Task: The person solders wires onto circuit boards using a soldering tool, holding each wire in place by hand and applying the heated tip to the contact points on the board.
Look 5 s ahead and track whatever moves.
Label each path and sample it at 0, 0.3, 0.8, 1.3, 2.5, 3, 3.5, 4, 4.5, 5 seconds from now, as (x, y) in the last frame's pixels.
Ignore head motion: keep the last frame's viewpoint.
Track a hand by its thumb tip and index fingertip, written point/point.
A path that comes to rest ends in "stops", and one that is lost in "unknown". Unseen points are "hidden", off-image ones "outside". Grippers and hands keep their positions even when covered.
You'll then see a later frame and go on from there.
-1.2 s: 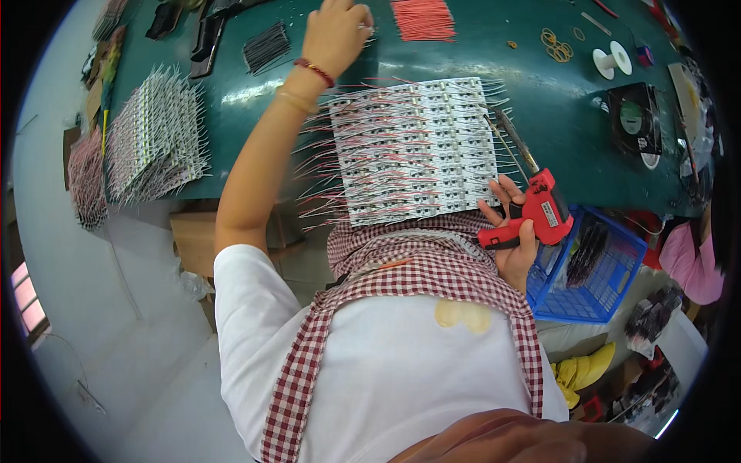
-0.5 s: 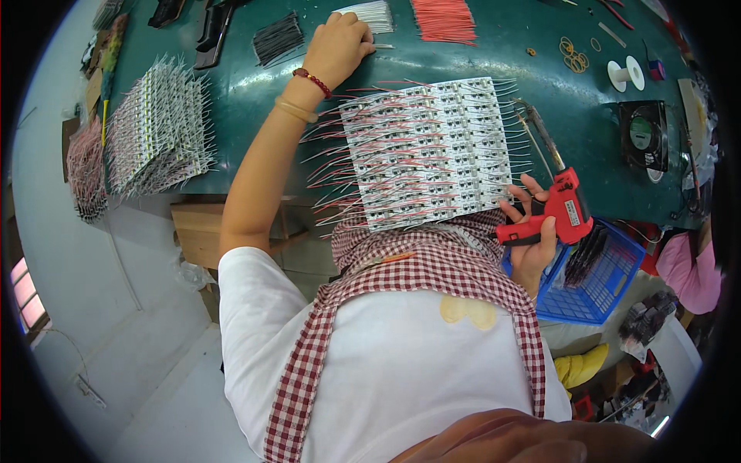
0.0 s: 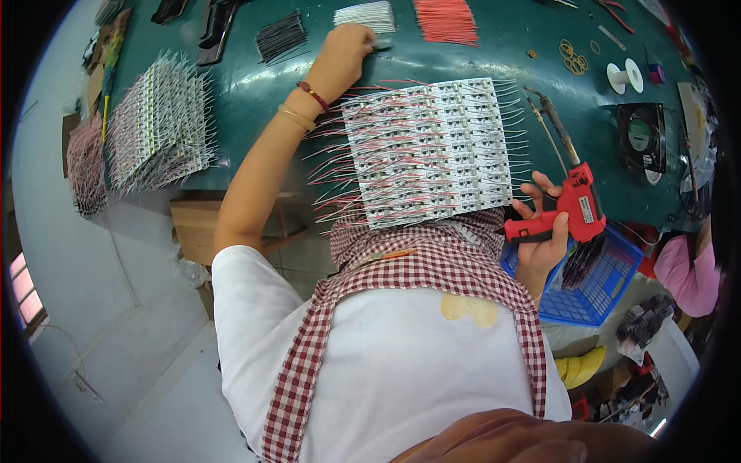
red soldering gun: (579, 204) (590, 203) (601, 207) (546, 176) (534, 197) (524, 195) (541, 204) (528, 209) (533, 214) (527, 212)
small bunch of white wires: (377, 47) (372, 33) (389, 36) (439, 89) (445, 95) (444, 97) (448, 93) (447, 110) stops
left hand: (370, 43)/(371, 36) (373, 28)/(388, 34) (389, 42)/(398, 37) (415, 96)/(431, 90) (419, 103)/(437, 98) (422, 106)/(438, 99) (423, 105)/(441, 96) (419, 121)/(442, 113) stops
right hand: (567, 214)/(553, 186) (578, 215)/(563, 185) (592, 221)/(573, 186) (528, 193)/(519, 183) (498, 217)/(510, 201) (491, 219)/(501, 211) (507, 225)/(512, 218) (493, 231)/(502, 220) stops

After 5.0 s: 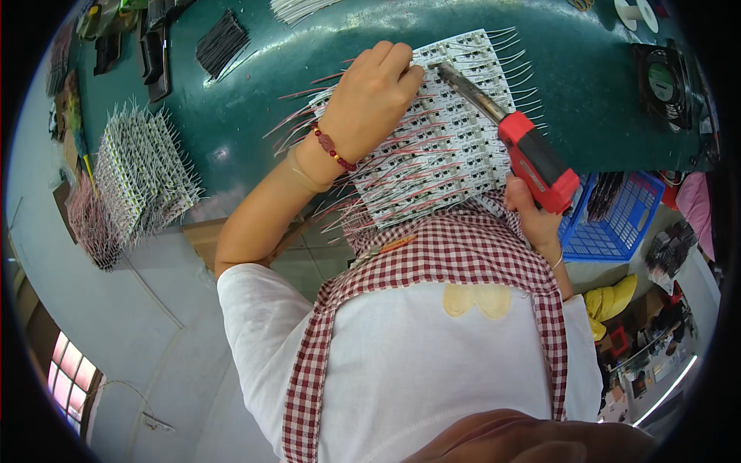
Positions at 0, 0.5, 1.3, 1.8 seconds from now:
red soldering gun: (534, 157) (530, 159) (556, 165) (538, 167)
left hand: (399, 84)/(417, 71) (400, 84)/(417, 72) (407, 78)/(417, 66) (406, 97)/(423, 86)
right hand: (502, 184)/(508, 170) (501, 184)/(508, 171) (525, 185)/(524, 159) (513, 189)/(511, 173)

